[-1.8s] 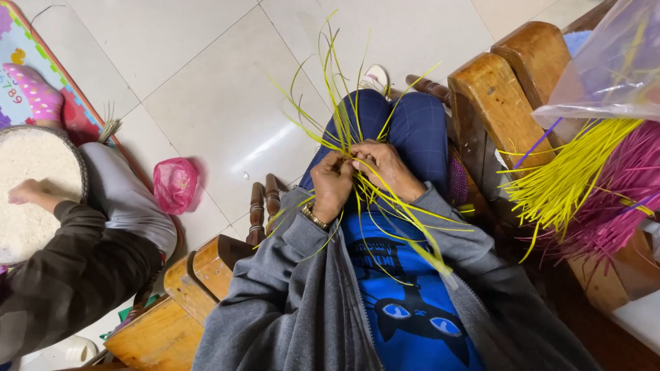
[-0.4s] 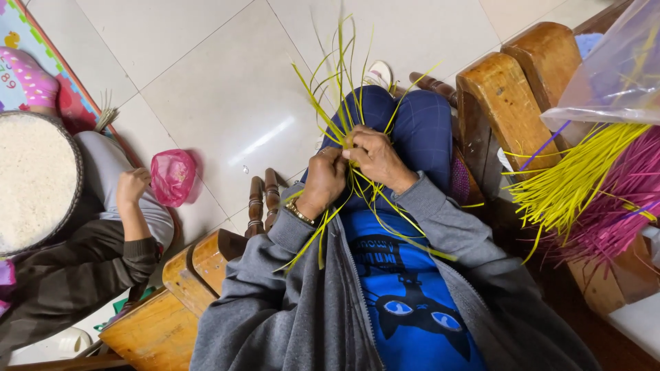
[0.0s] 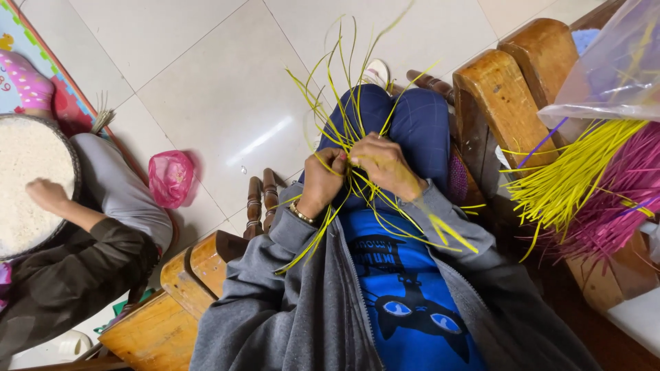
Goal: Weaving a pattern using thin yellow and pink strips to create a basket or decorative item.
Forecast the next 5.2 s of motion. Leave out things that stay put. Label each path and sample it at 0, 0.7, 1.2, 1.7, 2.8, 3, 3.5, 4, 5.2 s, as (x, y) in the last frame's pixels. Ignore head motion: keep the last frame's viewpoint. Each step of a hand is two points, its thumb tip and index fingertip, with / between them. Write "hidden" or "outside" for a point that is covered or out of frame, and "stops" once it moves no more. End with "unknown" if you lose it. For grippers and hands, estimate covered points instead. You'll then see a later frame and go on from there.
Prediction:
right hand: (352, 155)/(349, 161) (352, 160)/(353, 165) (354, 146)/(352, 137) (363, 167)/(370, 168) (352, 146)/(362, 149) (355, 151)/(356, 160) (343, 146)/(355, 146) (352, 170)/(350, 156) (343, 159)/(331, 158)

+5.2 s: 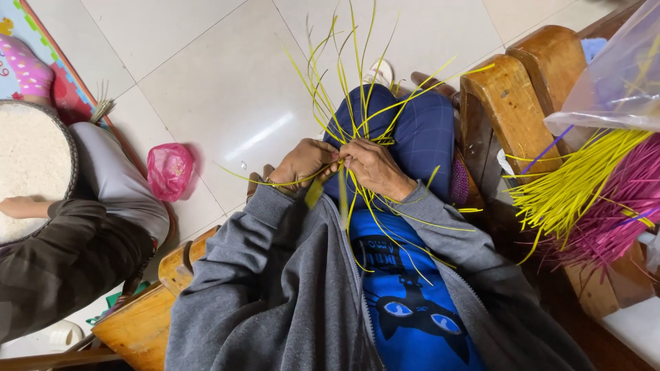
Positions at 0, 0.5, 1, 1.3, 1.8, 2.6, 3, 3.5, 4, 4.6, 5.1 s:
yellow woven piece with loose strips: (351, 158) (350, 155) (348, 153) (347, 155) (349, 155) (350, 152) (352, 151) (360, 157) (366, 153) (360, 157) (359, 156)
left hand: (341, 156)/(341, 158) (337, 157)/(339, 159) (337, 151)/(343, 153) (338, 155)/(331, 150) (337, 161)/(338, 152) (340, 152)/(337, 156) (341, 154)/(343, 157) (350, 155)/(348, 159) (359, 151)/(358, 154) (354, 157)/(353, 162) (349, 150)/(350, 163)
right hand: (348, 158)/(336, 156) (346, 150)/(336, 148) (337, 146)/(330, 143) (340, 156)/(340, 149) (345, 158)/(343, 151) (340, 156)/(334, 157) (344, 161)/(336, 161) (364, 179)/(363, 187) (376, 164)/(374, 167) (331, 114)/(334, 124) (366, 156)/(367, 150)

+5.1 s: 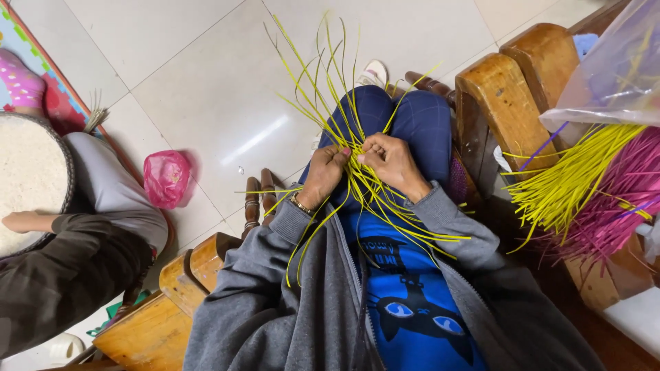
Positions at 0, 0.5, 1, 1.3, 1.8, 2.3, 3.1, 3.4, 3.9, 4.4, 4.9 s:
left hand: (345, 151)/(346, 165) (353, 165)/(350, 162) (355, 165)/(353, 162) (358, 160)/(353, 163) (348, 165)/(346, 163) (351, 167)/(350, 167) (343, 161)/(346, 164) (351, 171)/(351, 164) (341, 158)/(345, 165) (341, 158)/(344, 166) (344, 166)/(344, 167)
right hand: (362, 157)/(363, 151) (358, 155)/(355, 146) (340, 145)/(353, 154) (334, 122)/(333, 127) (359, 158)/(347, 147) (343, 146)/(338, 155) (341, 152)/(335, 148) (344, 149)/(344, 152) (350, 164)/(345, 154) (348, 148)/(343, 152) (343, 152)/(343, 155)

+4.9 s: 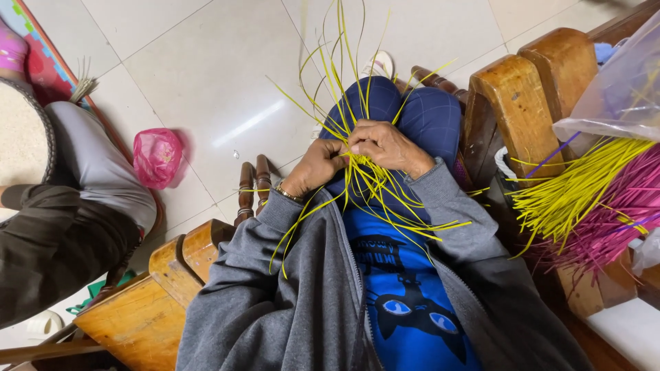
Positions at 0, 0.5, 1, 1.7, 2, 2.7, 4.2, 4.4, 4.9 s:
yellow woven piece with loose strips: (355, 156) (355, 155) (355, 154) (363, 150) (362, 147) (367, 154) (381, 155) stops
left hand: (349, 159)/(349, 161) (350, 159)/(351, 161) (350, 160)/(352, 164) (357, 150)/(355, 153) (350, 139)/(352, 145) (283, 60)/(261, 44) outside outside outside
right hand: (352, 146)/(352, 150) (347, 144)/(349, 147) (350, 140)/(351, 139) (354, 175)/(363, 179) (352, 177)/(360, 180) (352, 184)/(363, 188) outside outside outside

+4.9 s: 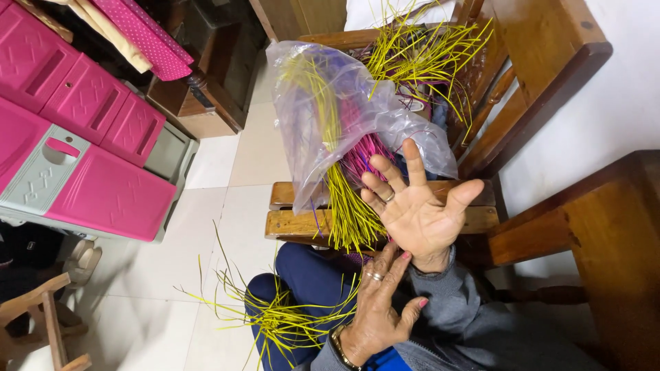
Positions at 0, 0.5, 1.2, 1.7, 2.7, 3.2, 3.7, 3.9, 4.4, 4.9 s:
left hand: (425, 298)/(406, 253) (319, 259)/(320, 273) (324, 266)/(322, 278) (285, 263)/(295, 248) (256, 325)/(254, 317) (325, 369)/(328, 353) outside outside outside/(326, 362) outside/(326, 361)
right hand: (478, 185)/(407, 143) (365, 209)/(298, 210) (369, 213)/(302, 211) (342, 304)/(297, 229) (257, 344)/(248, 346) outside/(330, 368) (313, 370)/outside (320, 370)/outside outside outside

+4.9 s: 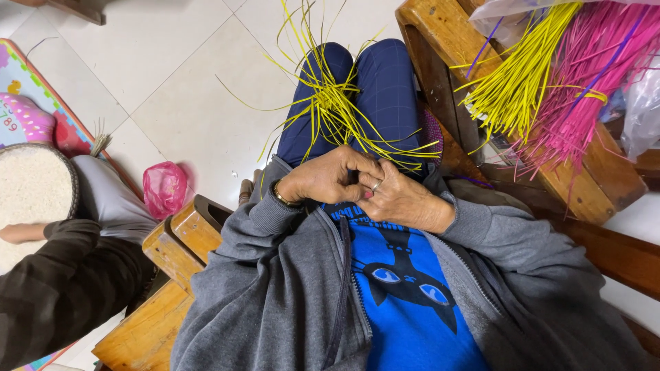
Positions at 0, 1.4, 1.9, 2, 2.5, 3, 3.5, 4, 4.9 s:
left hand: (376, 195)/(389, 187) (376, 193)/(390, 183) (379, 197)/(398, 177) (378, 197)/(395, 181) (377, 185)/(391, 171) (407, 196)/(415, 142) (406, 196)/(434, 174) (408, 182)/(427, 171) (405, 182)/(421, 172)
right hand: (361, 187)/(363, 194) (359, 186)/(359, 190) (364, 187)/(364, 191) (365, 186)/(363, 190) (361, 187)/(353, 188) (377, 154)/(370, 163) (406, 166)/(391, 141) (405, 179)/(390, 136) (401, 166)/(386, 143)

